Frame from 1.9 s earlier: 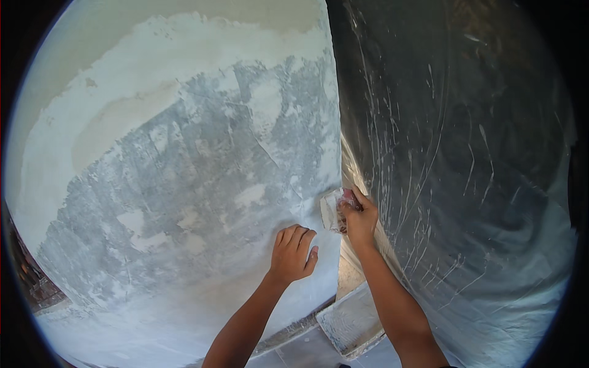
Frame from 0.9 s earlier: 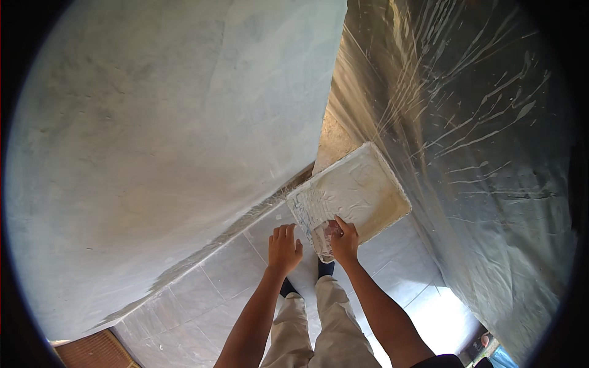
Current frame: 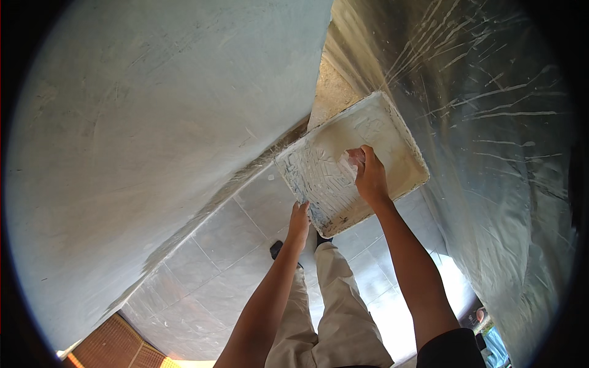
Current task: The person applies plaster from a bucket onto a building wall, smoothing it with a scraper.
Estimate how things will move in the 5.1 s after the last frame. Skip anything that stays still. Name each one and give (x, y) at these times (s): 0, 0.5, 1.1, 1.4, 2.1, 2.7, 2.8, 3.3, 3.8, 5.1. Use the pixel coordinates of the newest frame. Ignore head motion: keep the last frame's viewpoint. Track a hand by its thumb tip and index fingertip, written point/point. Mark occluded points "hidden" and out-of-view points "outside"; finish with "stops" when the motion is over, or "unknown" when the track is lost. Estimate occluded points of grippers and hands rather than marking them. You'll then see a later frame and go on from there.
plaster-covered reddish scraper: (352, 161) (351, 159) (351, 158) (349, 166) (361, 173) (351, 176) (346, 177) (331, 173) (353, 76) hidden
left hand: (306, 201)/(304, 199) (305, 204)/(303, 203) (304, 203)/(304, 205) (305, 203)/(305, 204) (305, 206)/(305, 205) (307, 206)/(304, 204) (306, 206)/(303, 204) (293, 204)/(286, 197) (286, 140)/(266, 93) unknown
right hand: (361, 164)/(363, 147) (357, 164)/(359, 146) (356, 161)/(358, 145) (356, 170)/(359, 154) (367, 176)/(371, 161) (356, 180)/(361, 165) (351, 180)/(357, 166) (337, 173)/(347, 164) (375, 98)/(377, 77) unknown

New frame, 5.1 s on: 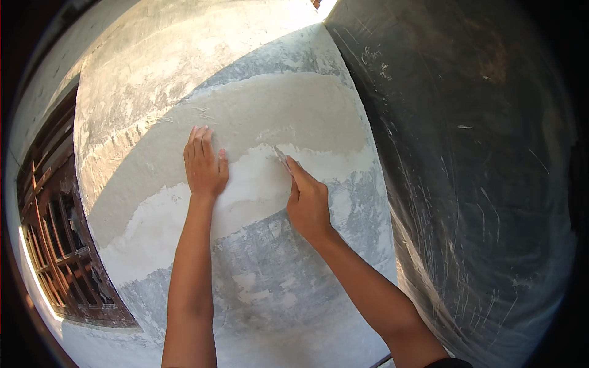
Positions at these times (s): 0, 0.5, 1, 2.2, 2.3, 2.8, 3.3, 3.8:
plaster-covered reddish scraper: (283, 158) (260, 166) (275, 151) (268, 144) (293, 138) (269, 140) (293, 131) (301, 130)
right hand: (292, 181)/(290, 159) (255, 192)/(253, 170) (284, 154)/(287, 121) (276, 141)/(284, 120) (293, 136)/(305, 116) (276, 137)/(279, 114) (297, 130)/(305, 107) (297, 129)/(309, 108)

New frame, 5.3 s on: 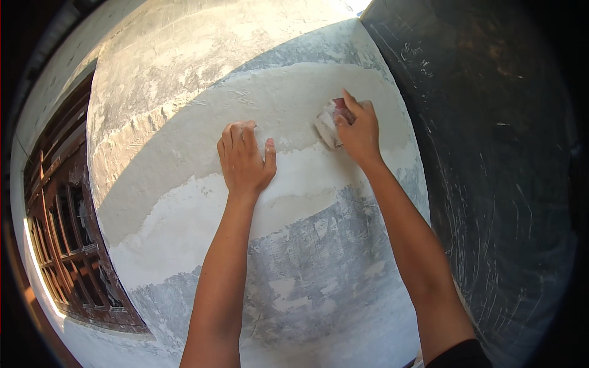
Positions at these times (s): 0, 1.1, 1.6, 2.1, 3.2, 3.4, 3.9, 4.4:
plaster-covered reddish scraper: (334, 121) (328, 118) (316, 117) (312, 114) (344, 115) (365, 129) (407, 207) (432, 308)
left hand: (267, 141)/(255, 123) (266, 142)/(254, 121) (267, 143)/(256, 121) (258, 141)/(246, 122) (278, 152)/(273, 126) (273, 151)/(275, 131) (374, 235)/(377, 218) (416, 322)/(422, 312)
right hand: (340, 119)/(345, 93) (333, 114)/(339, 91) (323, 112)/(323, 87) (319, 108)/(312, 85) (344, 119)/(346, 96) (372, 127)/(378, 105) (413, 204)/(417, 182) (438, 305)/(441, 291)

